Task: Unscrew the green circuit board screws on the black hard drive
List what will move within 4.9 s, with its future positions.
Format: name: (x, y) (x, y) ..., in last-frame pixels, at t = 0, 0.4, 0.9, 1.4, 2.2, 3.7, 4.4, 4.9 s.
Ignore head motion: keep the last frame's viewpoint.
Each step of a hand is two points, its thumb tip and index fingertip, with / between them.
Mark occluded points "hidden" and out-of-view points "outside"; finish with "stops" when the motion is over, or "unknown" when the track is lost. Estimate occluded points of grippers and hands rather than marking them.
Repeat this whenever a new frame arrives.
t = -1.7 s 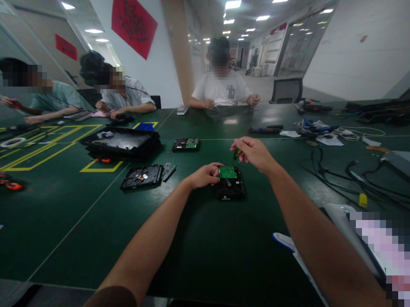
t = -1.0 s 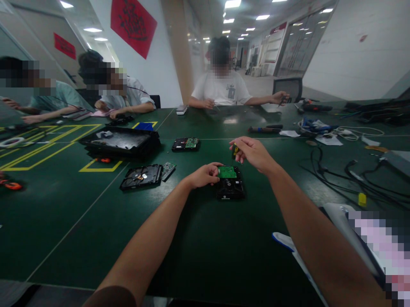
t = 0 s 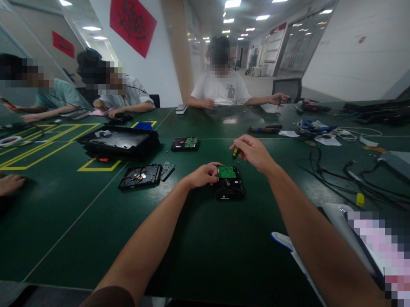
black and yellow screwdriver: (234, 154) (234, 154) (234, 154) (234, 154) (249, 117) hidden hidden (242, 167)
left hand: (219, 181)/(212, 178) (219, 181)/(211, 177) (219, 181)/(212, 178) (219, 181)/(212, 178) (218, 181)/(212, 177) (224, 180)/(220, 177) stops
right hand: (234, 140)/(233, 147) (233, 141)/(230, 146) (233, 141)/(228, 146) (231, 143)/(229, 148) (246, 103)/(248, 97) (237, 165)/(238, 166) (225, 175)/(226, 176) (241, 167)/(241, 167)

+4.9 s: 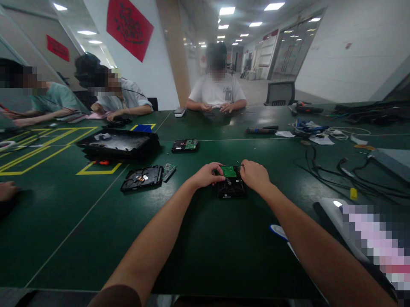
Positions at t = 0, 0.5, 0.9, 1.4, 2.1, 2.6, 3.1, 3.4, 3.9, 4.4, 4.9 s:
black and yellow screwdriver: (242, 166) (245, 172) (244, 172) (243, 172) (243, 171) (243, 172) (243, 172) (244, 172) (248, 170) (255, 173) (251, 168)
left hand: (225, 179)/(222, 175) (225, 179)/(223, 175) (224, 179)/(223, 175) (224, 178)/(226, 172) (225, 178)/(227, 173) (225, 178)/(227, 172) (224, 177)/(227, 174) (224, 177)/(226, 167) (221, 171)/(222, 168) (219, 168)/(219, 168) (216, 177)/(215, 172)

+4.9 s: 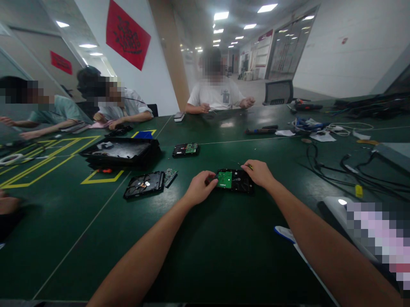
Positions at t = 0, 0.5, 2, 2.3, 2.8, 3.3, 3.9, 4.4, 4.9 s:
black and yellow screwdriver: (252, 169) (256, 171) (258, 162) (261, 161) (262, 162) (262, 161) (262, 161) (262, 161) (259, 157)
left hand: (217, 180)/(216, 176) (226, 194)/(223, 165) (235, 189)/(223, 170) (243, 197)/(223, 175) (242, 200)/(241, 175) (241, 196)/(242, 177) (240, 196)/(239, 177) (239, 195)/(238, 177) (234, 190)/(231, 174)
right hand: (243, 165)/(244, 168) (245, 169)/(247, 170) (263, 152)/(268, 147) (265, 156)/(274, 150) (266, 156)/(275, 152) (266, 156)/(274, 150) (266, 156)/(274, 150) (265, 157)/(273, 150) (257, 158)/(266, 148)

